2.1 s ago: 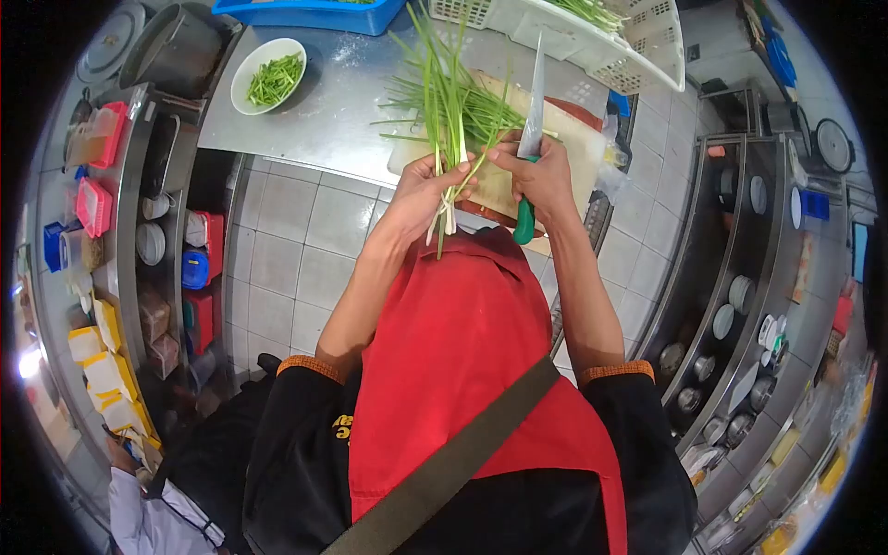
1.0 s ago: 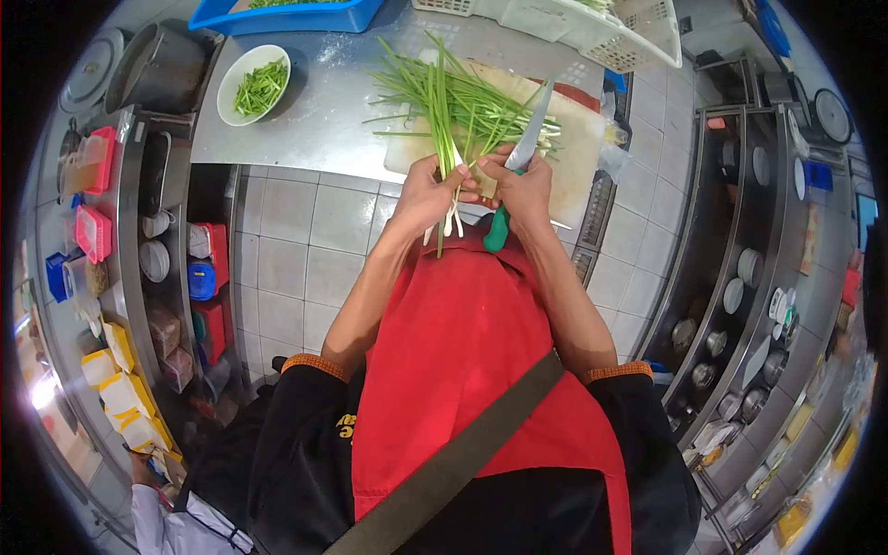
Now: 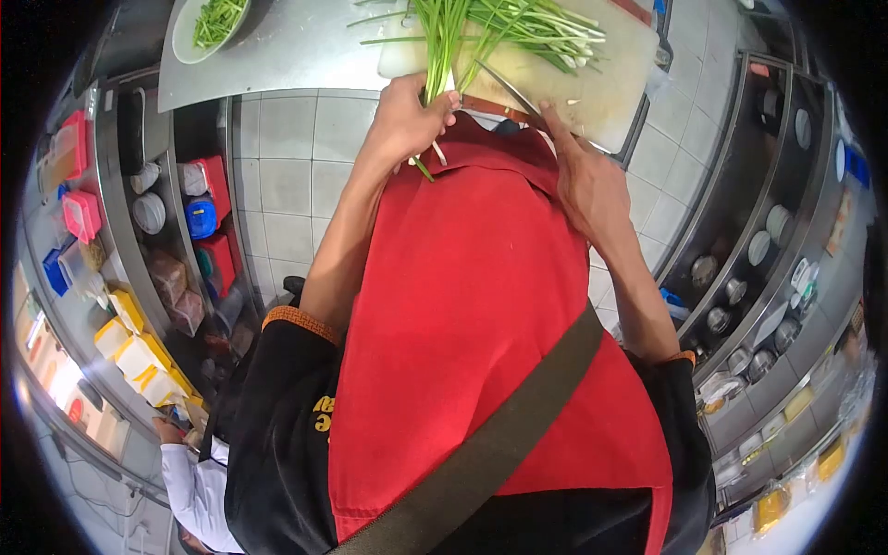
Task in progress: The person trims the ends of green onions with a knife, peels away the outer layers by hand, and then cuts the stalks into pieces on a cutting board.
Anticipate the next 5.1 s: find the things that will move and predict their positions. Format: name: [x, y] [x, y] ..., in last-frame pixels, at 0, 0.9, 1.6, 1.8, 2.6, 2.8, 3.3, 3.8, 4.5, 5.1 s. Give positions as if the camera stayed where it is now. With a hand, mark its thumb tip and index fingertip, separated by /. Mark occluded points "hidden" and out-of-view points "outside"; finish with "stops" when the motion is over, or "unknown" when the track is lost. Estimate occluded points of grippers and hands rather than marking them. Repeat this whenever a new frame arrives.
green-handled knife: [538, 118] [533, 123] [525, 124] [558, 136] outside outside [501, 21] [573, 4] [531, 36] [553, 43]
bunch of green onions: [438, 69] [429, 68] [429, 63] [401, 57] [377, 39] [373, 33] [397, 14] [417, 27] [413, 34] [428, 35]
left hand: [455, 94]/[451, 102] [449, 89]/[444, 96] [449, 84]/[442, 87] [430, 65]/[431, 71] [414, 56]/[417, 59] [410, 40]/[414, 45] [429, 11]/[440, 13] [451, 55]/[457, 40] [454, 41]/[463, 42] [482, 60]/[474, 59]
right hand: [569, 154]/[550, 105] [573, 162]/[546, 110] [553, 149]/[528, 110] [554, 153]/[554, 113] outside outside [447, 42]/[477, 31] [547, 21]/outside [478, 42]/[486, 41] [491, 51]/[505, 38]

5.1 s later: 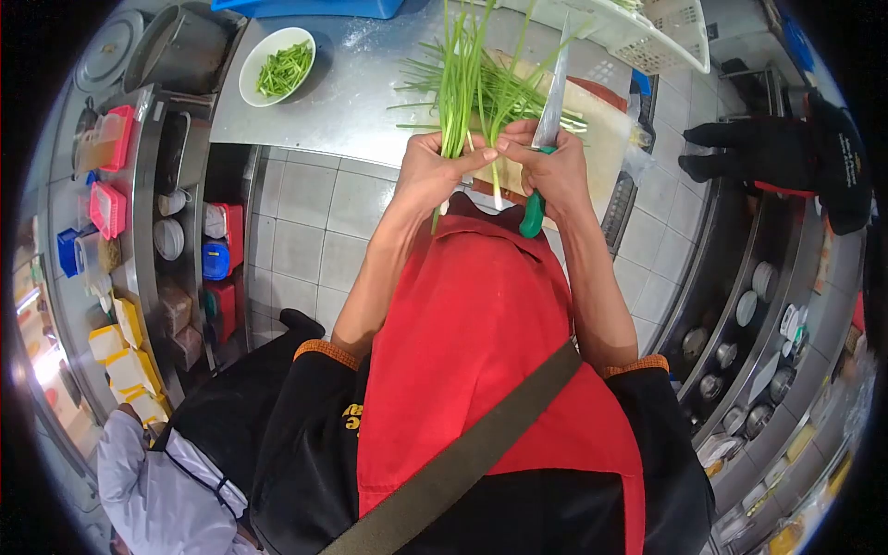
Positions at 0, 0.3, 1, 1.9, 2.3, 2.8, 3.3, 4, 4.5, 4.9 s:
green-handled knife: [545, 135] [545, 135] [539, 133] [540, 151] [534, 142] [537, 136] [539, 135] [561, 146] [543, 142] [540, 139]
left hand: [493, 148]/[486, 147] [494, 147]/[490, 142] [478, 124]/[476, 128] [496, 150]/[495, 146] [484, 122]/[480, 124] [502, 129]/[495, 123] [517, 139]/[512, 130] [504, 126]/[505, 120] stops
right hand: [500, 142]/[511, 131] [503, 142]/[514, 133] [500, 134]/[517, 133] [500, 156]/[508, 155] [532, 146]/[512, 168] [538, 137]/[514, 163] [537, 141]/[517, 154] [523, 143]/[521, 151] [555, 143]/[524, 161] [550, 141]/[521, 159]

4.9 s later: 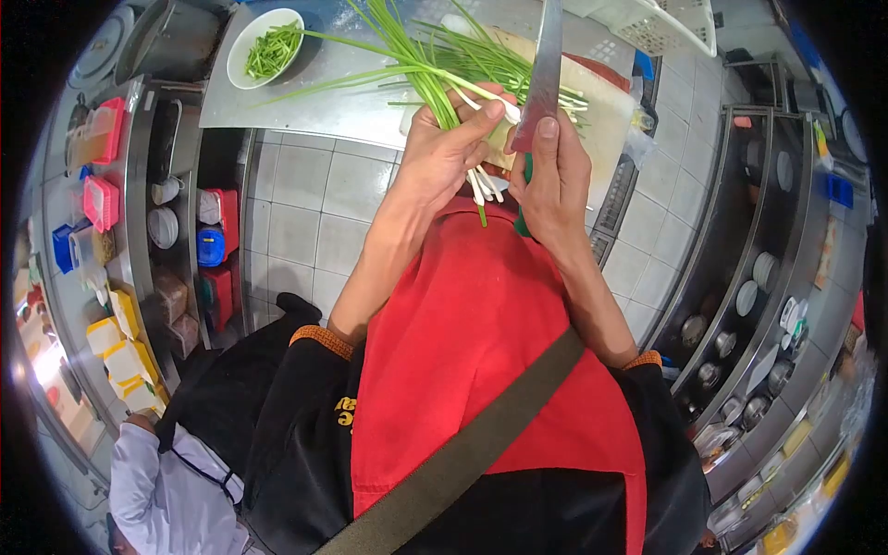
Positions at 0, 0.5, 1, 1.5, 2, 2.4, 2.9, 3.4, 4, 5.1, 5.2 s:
green-handled knife: [538, 114] [541, 115] [544, 110] [601, 103] [601, 95] [503, 84] [528, 102] [497, 167] [498, 165] [492, 169] [490, 168]
bunch of green onions: [438, 100] [443, 101] [451, 98] [450, 101] [408, 109] [412, 111] [397, 144] [395, 158] [398, 158] [410, 146] [406, 147]
left hand: [497, 104]/[497, 91] [511, 112]/[510, 102] [522, 119]/[523, 107] [483, 112]/[488, 97] [427, 112]/[439, 109] [441, 117]/[454, 123] [430, 152]/[434, 157] [428, 159]/[428, 163] [432, 162]/[430, 166] [442, 150]/[438, 152] [437, 152]/[434, 153]
right hand: [549, 115]/[518, 135] [541, 122]/[519, 130] [537, 114]/[522, 114] [553, 92]/[554, 98] [575, 92]/[587, 92] [461, 97]/[465, 97] [486, 99]/[499, 97] [515, 182]/[507, 155] [524, 197]/[505, 155] stops

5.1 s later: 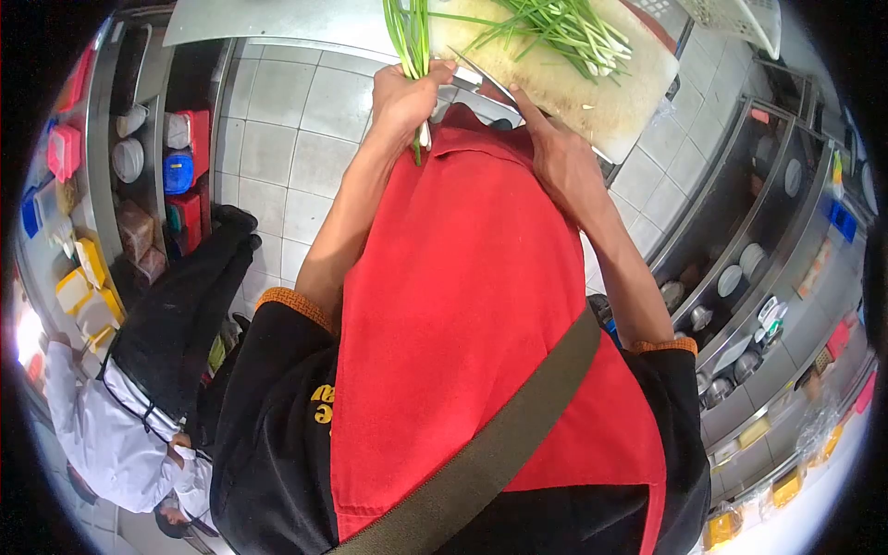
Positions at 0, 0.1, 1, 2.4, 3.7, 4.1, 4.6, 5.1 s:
green-handled knife: [511, 97] [509, 95] [512, 20] [563, 19] [531, 36] [539, 32] [533, 57] [620, 46]
bunch of green onions: [415, 58] [410, 59] [378, 52] [439, 31] [417, 41] [401, 35] [395, 32] [429, 34]
left hand: [454, 67]/[447, 69] [448, 69]/[442, 70] [399, 47]/[419, 38] [486, 48]/[493, 35] [461, 37]/[462, 39] [444, 21]/[444, 22] [439, 20]/[432, 15] [453, 33]/[472, 26]
right hand: [541, 134]/[522, 87] [541, 129]/[522, 84] [483, 37]/[501, 33] [512, 32]/[529, 26] [476, 56]/[491, 45] [483, 42]/[501, 35] [480, 87]/[499, 79] [583, 60]/[593, 53]

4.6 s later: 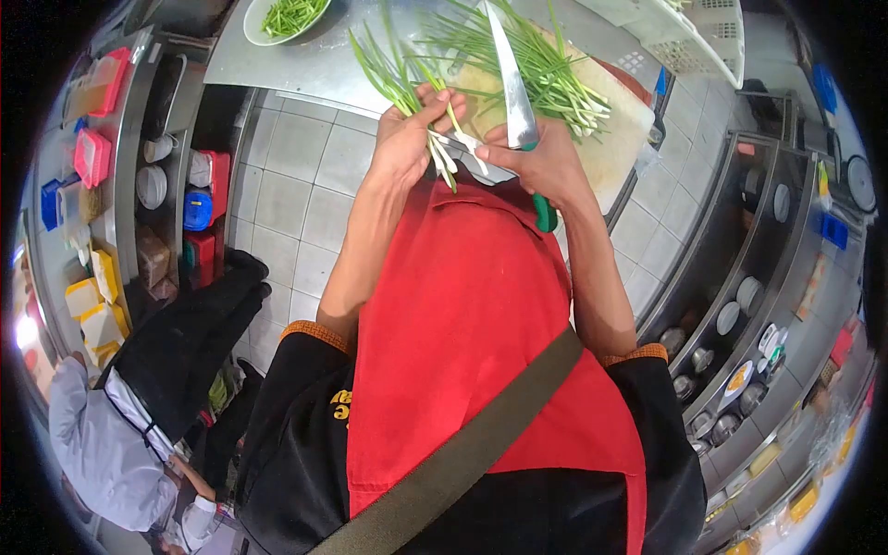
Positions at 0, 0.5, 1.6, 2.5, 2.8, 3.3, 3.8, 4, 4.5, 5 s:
green-handled knife: [522, 125] [596, 106] [543, 94] [599, 40] [541, 79] [506, 151] [502, 147] [508, 155] [506, 162] [512, 148]
bunch of green onions: [409, 103] [436, 105] [439, 124] [403, 109] [395, 119] [393, 135] [391, 139] [400, 128] [407, 120] [383, 123]
left hand: [445, 93]/[439, 88] [456, 105]/[472, 98] [481, 133]/[480, 128] [445, 104]/[456, 94] [441, 120]/[446, 116] [435, 141]/[433, 143] [430, 141]/[429, 142] [441, 136]/[438, 135] [449, 128]/[443, 131] [412, 128]/[417, 123]
right hand: [478, 153]/[495, 145] [565, 123]/[574, 115] [497, 106]/[513, 102] [576, 56]/[595, 36] [506, 79]/[523, 75] [534, 175]/[512, 136] [532, 178]/[508, 136] [537, 184]/[517, 140] [534, 188]/[510, 148] [506, 171]/[510, 137]

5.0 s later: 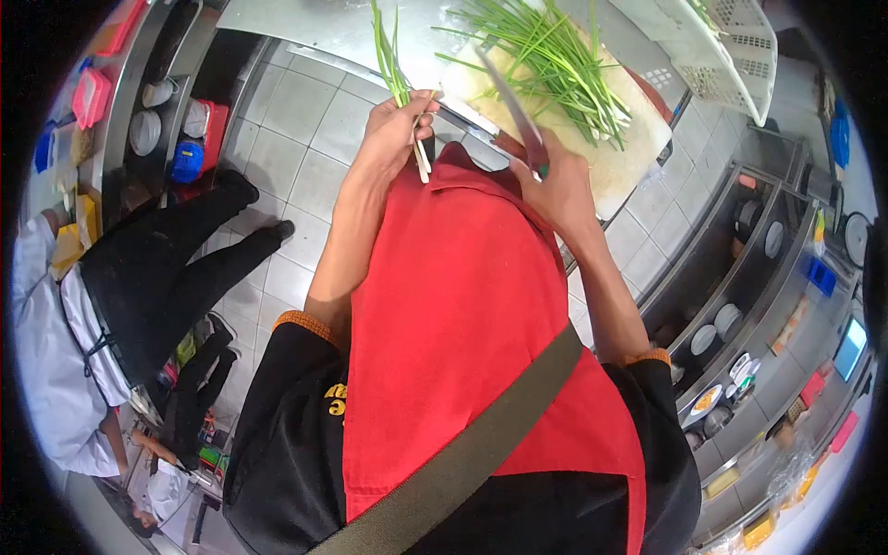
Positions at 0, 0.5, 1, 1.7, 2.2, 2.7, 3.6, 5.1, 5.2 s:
green-handled knife: [530, 139] [471, 58] [516, 33] [647, 113] [554, 87] [556, 147] [546, 163] [539, 171] [538, 171]
bunch of green onions: [400, 92] [380, 89] [378, 60] [468, 76] [461, 92] [446, 111] [430, 108] [441, 98] [441, 98]
left hand: [429, 101]/[435, 97] [410, 96]/[419, 89] [421, 58]/[423, 49] [487, 87]/[501, 75] [500, 114]/[502, 107] [477, 136]/[477, 134] [464, 138]/[464, 133] [474, 126]/[476, 118] [474, 125]/[477, 117]
right hand: [520, 160]/[529, 127] [456, 71]/[462, 59] [466, 56]/[491, 55] [624, 117]/[628, 112] [513, 90]/[523, 84] [558, 160]/[562, 156] [560, 184]/[562, 177] [556, 194]/[556, 187] [553, 193]/[554, 185]

